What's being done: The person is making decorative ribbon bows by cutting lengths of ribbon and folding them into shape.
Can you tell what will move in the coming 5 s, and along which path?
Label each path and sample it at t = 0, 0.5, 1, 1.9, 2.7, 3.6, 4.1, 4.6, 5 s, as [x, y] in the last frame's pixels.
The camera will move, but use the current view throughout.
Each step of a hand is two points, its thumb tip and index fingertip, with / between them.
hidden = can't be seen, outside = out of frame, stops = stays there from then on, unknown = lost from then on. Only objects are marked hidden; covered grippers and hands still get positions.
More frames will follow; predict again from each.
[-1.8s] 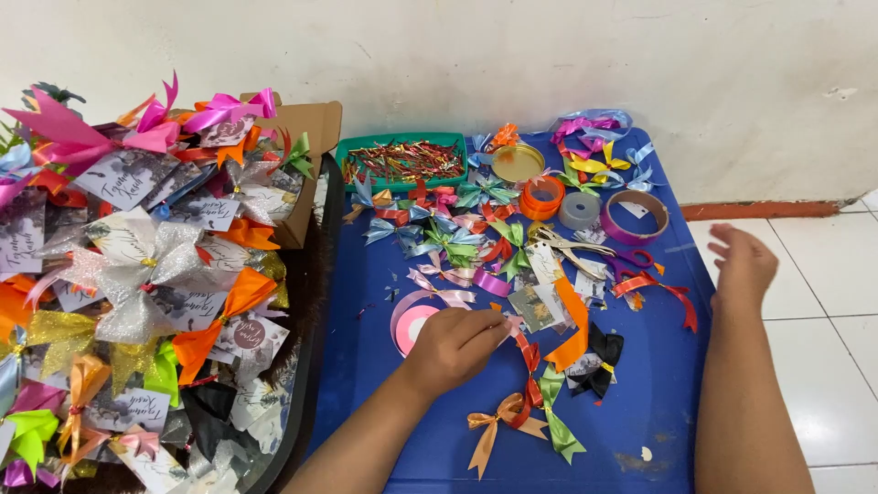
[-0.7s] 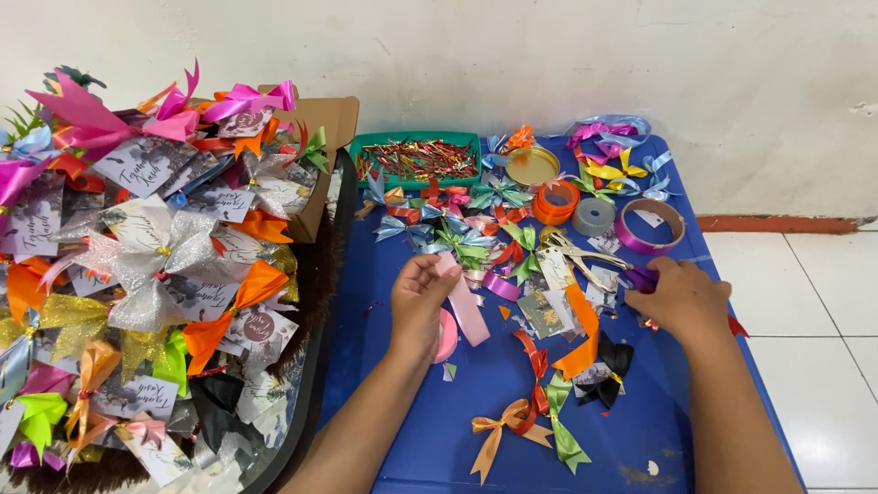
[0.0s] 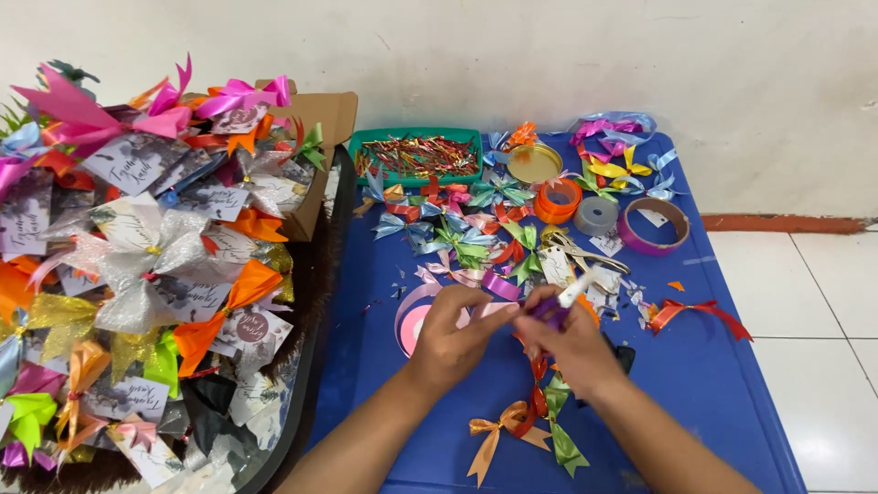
purple-handled scissors: [558, 305] [579, 304] [538, 307] [519, 326] stops
light pink ribbon strip: [491, 313] [500, 319] [486, 296] [469, 300] stops
left hand: [494, 304]/[518, 306] [508, 317]/[515, 304] [492, 301]/[491, 298] [484, 296]/[482, 294] [482, 297]/[482, 297] [481, 300]/[479, 303] [482, 302]/[480, 304] stops
right hand: [521, 321]/[525, 308] [528, 321]/[545, 309] [550, 303]/[524, 282] [513, 351]/[500, 327] [515, 360]/[500, 331] [515, 361]/[502, 336] [517, 361]/[503, 336] [518, 360]/[504, 334] [518, 354]/[505, 330]

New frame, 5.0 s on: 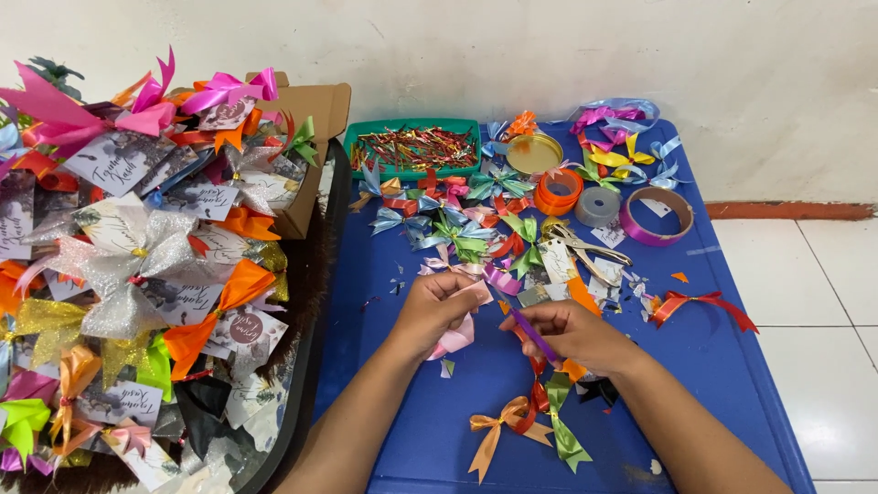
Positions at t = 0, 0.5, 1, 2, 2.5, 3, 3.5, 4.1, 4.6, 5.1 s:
purple-handled scissors: [520, 320] [558, 289] [600, 264] [734, 224] [756, 225] [750, 223] [743, 222] [506, 327] [502, 334] [499, 338]
pink ribbon roll: [416, 323] [416, 323] [416, 323] [443, 343] stops
light pink ribbon strip: [471, 296] [497, 314] [522, 313] [578, 264] [579, 264] [577, 260] [551, 261] [553, 259] stops
left hand: [480, 299]/[480, 298] [508, 312]/[510, 301] [515, 326]/[516, 325] [483, 305]/[481, 303] [469, 302]/[467, 303] [461, 297]/[457, 299] [458, 298]/[454, 301] [458, 298]/[461, 300] [457, 290]/[459, 292] [464, 284]/[466, 279]
right hand: [519, 347]/[505, 322] [520, 310]/[531, 292] [557, 284]/[574, 272] [685, 226]/[710, 218] [707, 223]/[735, 216] [705, 223]/[729, 216] [705, 213]/[725, 212] [492, 349]/[494, 336] [497, 355]/[509, 359] [494, 361]/[504, 365]

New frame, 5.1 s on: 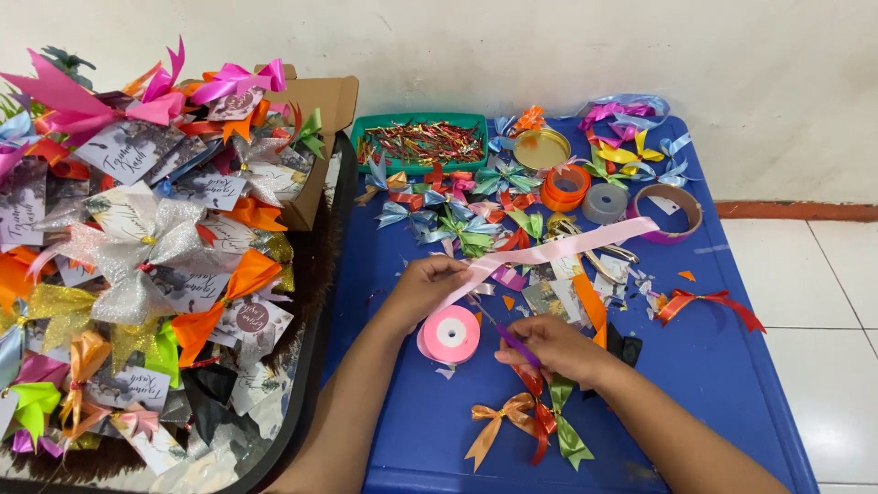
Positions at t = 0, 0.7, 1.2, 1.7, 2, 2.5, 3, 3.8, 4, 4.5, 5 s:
purple-handled scissors: [503, 333] [500, 336] [499, 334] [499, 335] [511, 328] [512, 323] stops
right hand: [498, 356]/[508, 360] [493, 355]/[495, 355] [493, 354]/[494, 353] [493, 356]/[498, 354] [504, 354]/[512, 353] [506, 344]/[515, 351] [504, 342]/[512, 351] [501, 346]/[512, 354] [501, 344]/[512, 352] stops

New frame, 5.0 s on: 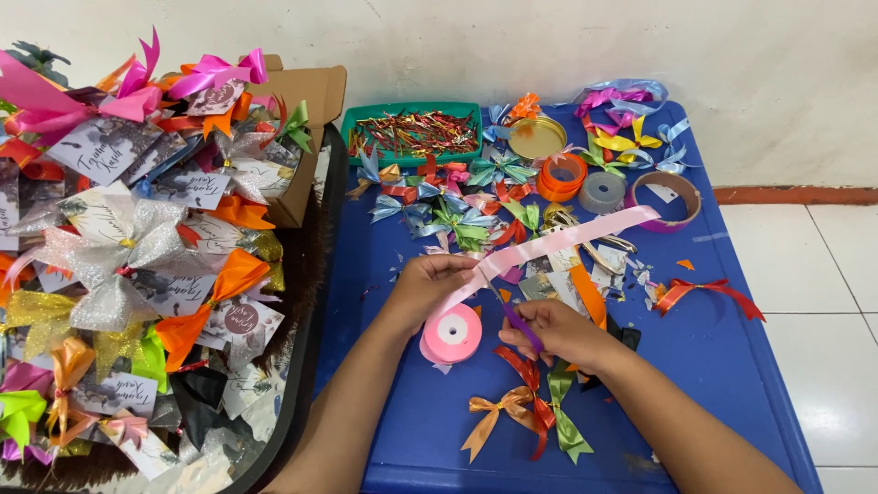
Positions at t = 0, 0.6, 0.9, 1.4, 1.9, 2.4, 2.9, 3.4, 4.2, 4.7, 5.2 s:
purple-handled scissors: [510, 313] [511, 313] [512, 313] [512, 313] [512, 314] [513, 314] [513, 314] [513, 314] [547, 299] [642, 229] [626, 229]
pink ribbon roll: [451, 331] [451, 331] [451, 331] [451, 331] [451, 331] [451, 331] [451, 331] [451, 331] [457, 333] [429, 316] [396, 297]
left hand: [469, 277]/[474, 263] [470, 279]/[474, 260] [471, 279]/[475, 260] [470, 280]/[476, 260] [474, 281]/[479, 261] [473, 282]/[479, 262] [477, 285]/[481, 265] [479, 287]/[484, 264] [486, 348]/[487, 268] [434, 315]/[456, 250] [493, 281]/[491, 278]
right hand: [501, 334]/[509, 342] [504, 333]/[511, 341] [507, 335]/[509, 340] [508, 336]/[512, 341] [510, 338]/[514, 342] [509, 339]/[513, 342] [508, 337]/[511, 342] [508, 338]/[513, 342] [540, 312]/[517, 303] [623, 236]/[650, 215] [608, 236]/[631, 215]

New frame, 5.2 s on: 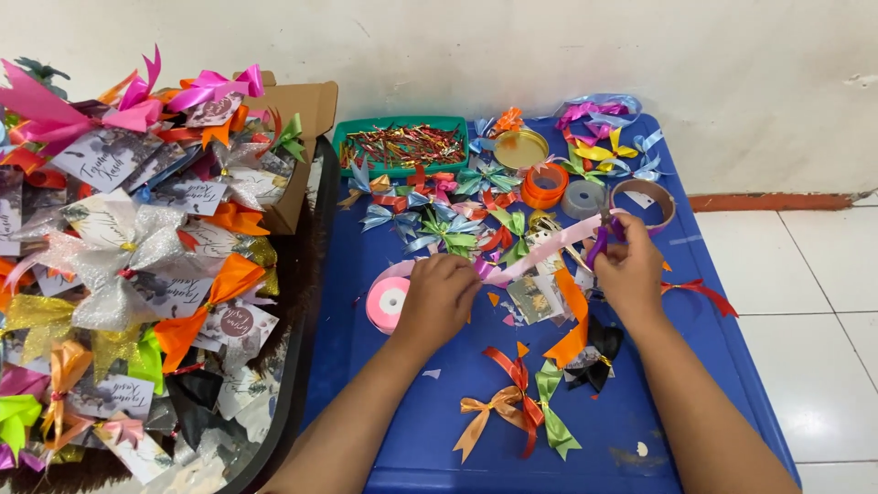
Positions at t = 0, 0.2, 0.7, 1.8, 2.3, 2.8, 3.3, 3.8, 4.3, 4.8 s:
purple-handled scissors: [604, 233] [575, 273] [534, 297] [534, 291] [529, 303] [530, 306] [539, 305] [528, 303] [532, 303] [550, 286]
light pink ribbon strip: [545, 248] [532, 271] [491, 277] [512, 238] [521, 269] [479, 270] [470, 271] [475, 275] [476, 274] [483, 271]
left hand: [481, 285]/[479, 282] [483, 291]/[487, 287] [439, 255]/[439, 253] [493, 290]/[488, 285] [492, 288]/[489, 280] [495, 299]/[495, 291] [488, 288]/[485, 283] [499, 297]/[499, 274] [487, 291]/[482, 259] [484, 288]/[487, 280]
right hand: [587, 240]/[608, 220] [548, 266]/[571, 249] [511, 298]/[531, 284] [541, 289]/[534, 271] [527, 284]/[526, 277] [524, 287]/[524, 286] [508, 305]/[522, 301] [494, 311]/[520, 301] [504, 305]/[525, 298] [515, 285]/[538, 282]

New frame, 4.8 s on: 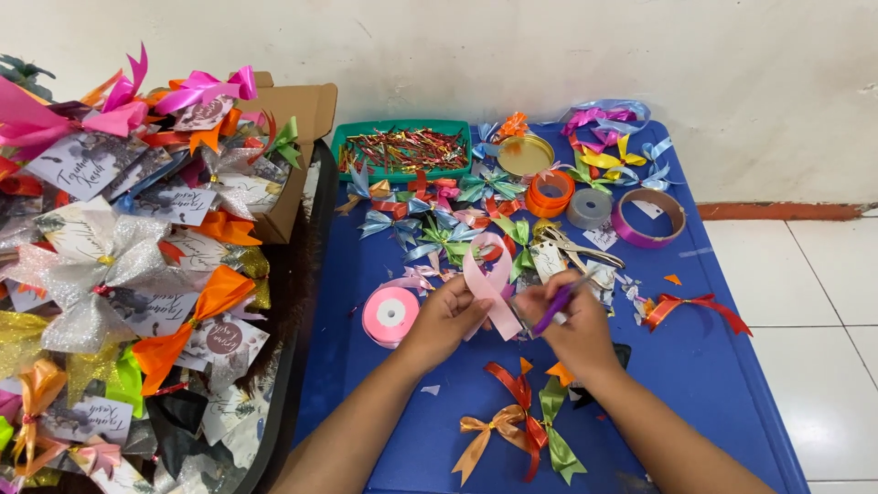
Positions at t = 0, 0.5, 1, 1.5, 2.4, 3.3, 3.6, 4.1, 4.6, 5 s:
purple-handled scissors: [560, 302] [589, 278] [553, 319] [541, 327] [549, 312] [561, 314] [569, 311] [577, 311] [588, 305] [576, 302]
light pink ribbon strip: [488, 284] [517, 318] [516, 323] [510, 323] [509, 287] [499, 298] [517, 309] [518, 312] [508, 313] [508, 315]
left hand: [489, 301]/[492, 293] [507, 333]/[514, 328] [506, 328]/[506, 323] [507, 333]/[512, 323] [496, 309]/[487, 304] [484, 304]/[480, 300] [513, 330]/[512, 319] [519, 331]/[518, 322] [502, 317]/[495, 290] [502, 320]/[505, 310]
right hand: [522, 301]/[546, 297] [546, 290]/[568, 284] [520, 329]/[546, 314] [513, 333]/[531, 322] [516, 325]/[537, 312] [522, 327]/[537, 295] [525, 324]/[541, 305] [529, 316]/[554, 299] [536, 309]/[563, 292] [533, 313]/[547, 300]

